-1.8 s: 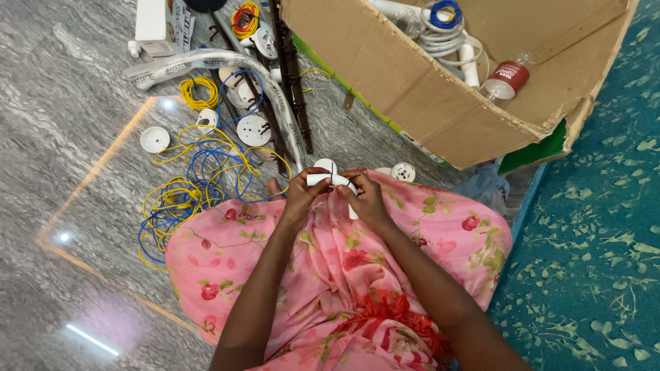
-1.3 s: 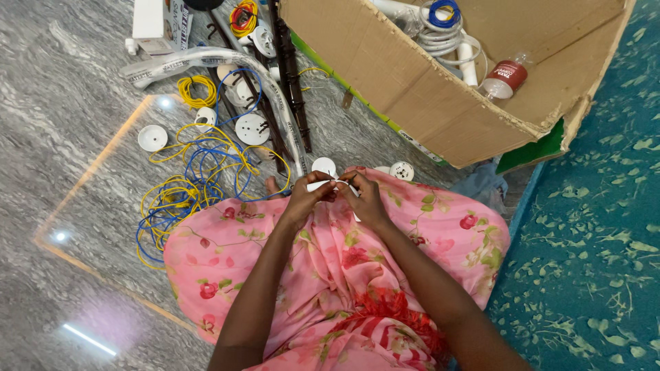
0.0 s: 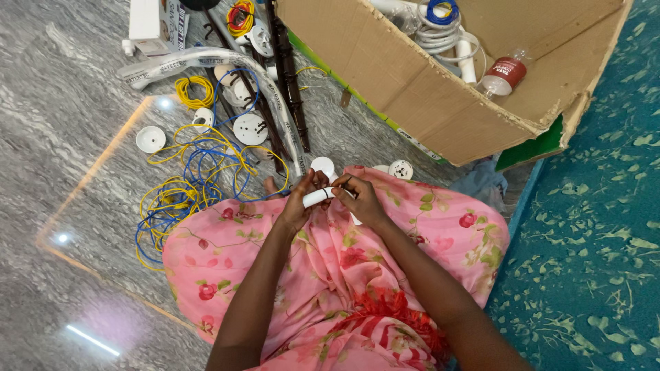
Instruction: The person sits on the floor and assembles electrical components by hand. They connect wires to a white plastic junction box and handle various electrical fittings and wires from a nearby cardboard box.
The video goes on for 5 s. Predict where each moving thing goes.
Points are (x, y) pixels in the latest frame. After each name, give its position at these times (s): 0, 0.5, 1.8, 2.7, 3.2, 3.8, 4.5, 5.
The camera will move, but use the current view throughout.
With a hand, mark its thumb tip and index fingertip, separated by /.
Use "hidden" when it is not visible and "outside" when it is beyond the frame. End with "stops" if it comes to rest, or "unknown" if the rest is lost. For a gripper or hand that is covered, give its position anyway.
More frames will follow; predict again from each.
white PVC elbow pipe with black ties: (332, 192) (333, 190) (332, 193) (350, 204) (350, 174) (341, 181) (325, 163) (336, 175)
left hand: (308, 170)/(322, 183) (324, 177)/(326, 185) (293, 169)/(319, 187) (346, 216)/(339, 195) (325, 181)/(317, 170) (334, 185)/(315, 162) (317, 171)/(310, 161) (325, 177)/(320, 162)
right hand: (334, 191)/(334, 190) (336, 188)/(336, 189) (335, 188)/(334, 192) (344, 195)/(340, 200) (360, 171)/(355, 175) (346, 185)/(344, 181) (357, 168)/(356, 155) (345, 183)/(355, 159)

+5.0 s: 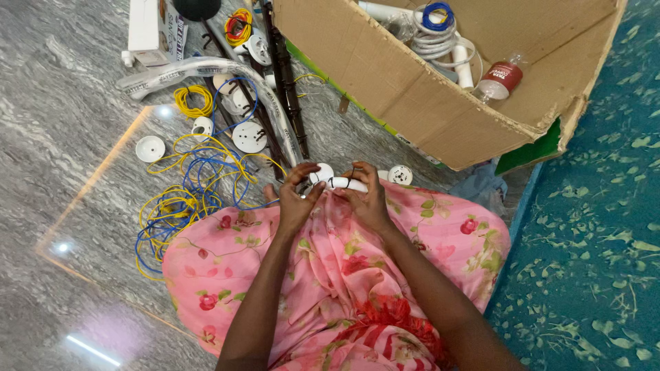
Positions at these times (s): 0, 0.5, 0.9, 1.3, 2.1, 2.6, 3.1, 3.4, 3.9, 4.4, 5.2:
left hand: (324, 185)/(318, 170) (327, 191)/(327, 179) (331, 193)/(326, 181) (332, 204)/(327, 184) (331, 197)/(322, 185) (331, 198)/(323, 181) (328, 189)/(319, 174) (328, 190)/(322, 177) (329, 189)/(321, 176) (326, 192)/(320, 182) (330, 188)/(329, 183)
right hand: (343, 190)/(353, 166) (348, 189)/(348, 178) (348, 188)/(347, 180) (345, 191)/(343, 184) (342, 197)/(340, 186) (342, 197)/(339, 186) (345, 190)/(345, 176) (343, 189)/(343, 180) (342, 192)/(342, 182) (341, 193)/(339, 181) (344, 185)/(350, 174)

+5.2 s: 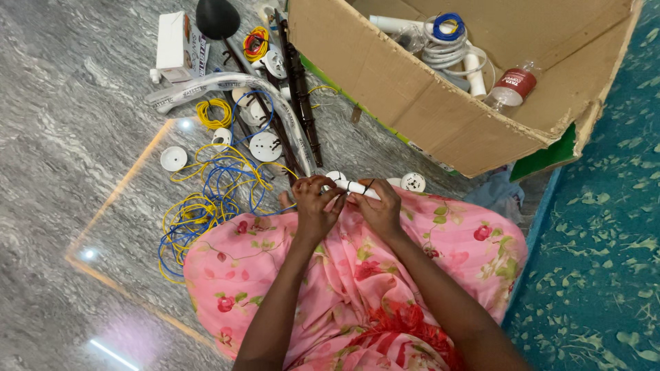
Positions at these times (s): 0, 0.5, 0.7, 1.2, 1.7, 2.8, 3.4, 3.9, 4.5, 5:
white PVC elbow pipe with black ties: (349, 187) (350, 188) (351, 192) (350, 192) (343, 186) (350, 177) (335, 184) (333, 193) (342, 197) (344, 197)
left hand: (343, 196)/(342, 191) (346, 202)/(343, 191) (348, 204)/(343, 193) (347, 200)/(340, 189) (331, 191)/(325, 178) (339, 199)/(337, 179) (340, 197)/(342, 192) (341, 200)/(340, 187) stops
right hand: (357, 193)/(363, 183) (354, 195)/(361, 185) (353, 198)/(360, 187) (356, 198)/(359, 188) (371, 184)/(373, 173) (354, 196)/(353, 194) (356, 196)/(354, 191) (353, 197)/(359, 187) (348, 207)/(351, 197) (346, 209)/(350, 201)

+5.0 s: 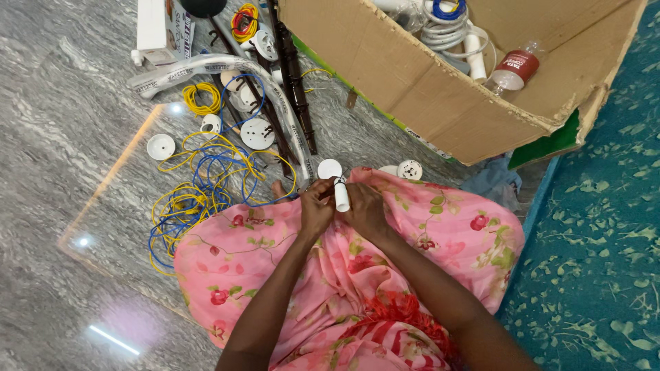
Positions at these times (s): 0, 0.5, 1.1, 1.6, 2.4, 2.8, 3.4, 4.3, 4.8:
white PVC elbow pipe with black ties: (339, 188) (339, 174) (335, 180) (340, 184) (495, 100) hidden hidden hidden hidden
small white round socket with terminals: (409, 170) (409, 170) (409, 170) (409, 170) (409, 170) (386, 160) (360, 150) (338, 154) (338, 154)
left hand: (336, 194)/(338, 180) (332, 187)/(341, 187) (328, 182)/(339, 196) (332, 186)/(342, 200) (357, 211)/(351, 186) (354, 257)/(358, 261) (352, 225)/(347, 186) (359, 225)/(365, 216) (352, 235)/(348, 229)
right hand: (341, 199)/(346, 191) (360, 178)/(353, 173) (351, 187)/(349, 183) (354, 193)/(354, 191) (482, 101)/(510, 93) (379, 163)/(382, 157) (364, 159)/(376, 141) (361, 194)/(363, 188) (373, 199)/(380, 181)

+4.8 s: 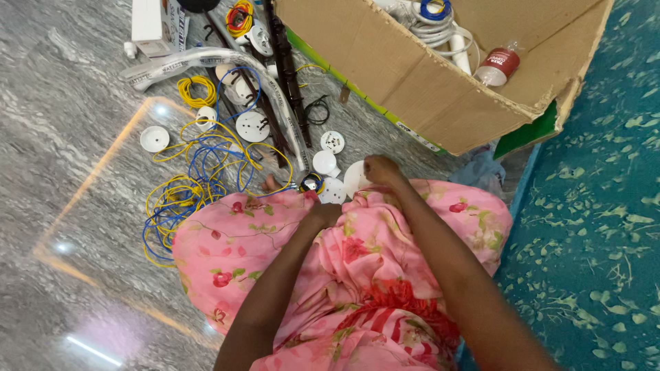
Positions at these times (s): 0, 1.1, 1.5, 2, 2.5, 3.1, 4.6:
right hand: (366, 184)/(371, 168) (360, 188)/(365, 154) stops

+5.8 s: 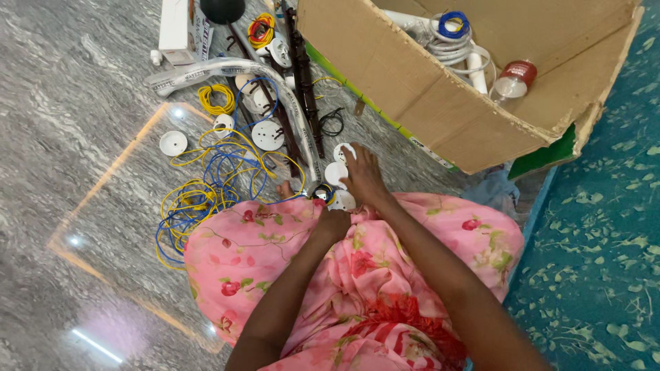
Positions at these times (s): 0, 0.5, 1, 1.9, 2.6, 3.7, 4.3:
white round junction box with spout: (335, 173) (336, 172) (349, 167) (338, 176) (334, 186) (328, 182) (553, 96)
left hand: (348, 228)/(347, 220) (353, 225)/(348, 216) (346, 175)/(321, 157) (345, 179)/(334, 164) (335, 176)/(327, 173) (314, 169)/(334, 173) (306, 171)/(303, 171)
right hand: (342, 180)/(345, 149) (346, 184)/(349, 170) (368, 164)/(372, 160) (341, 204)/(338, 196) (340, 210)/(335, 205) (347, 196)/(340, 170) (510, 111)/(580, 96)

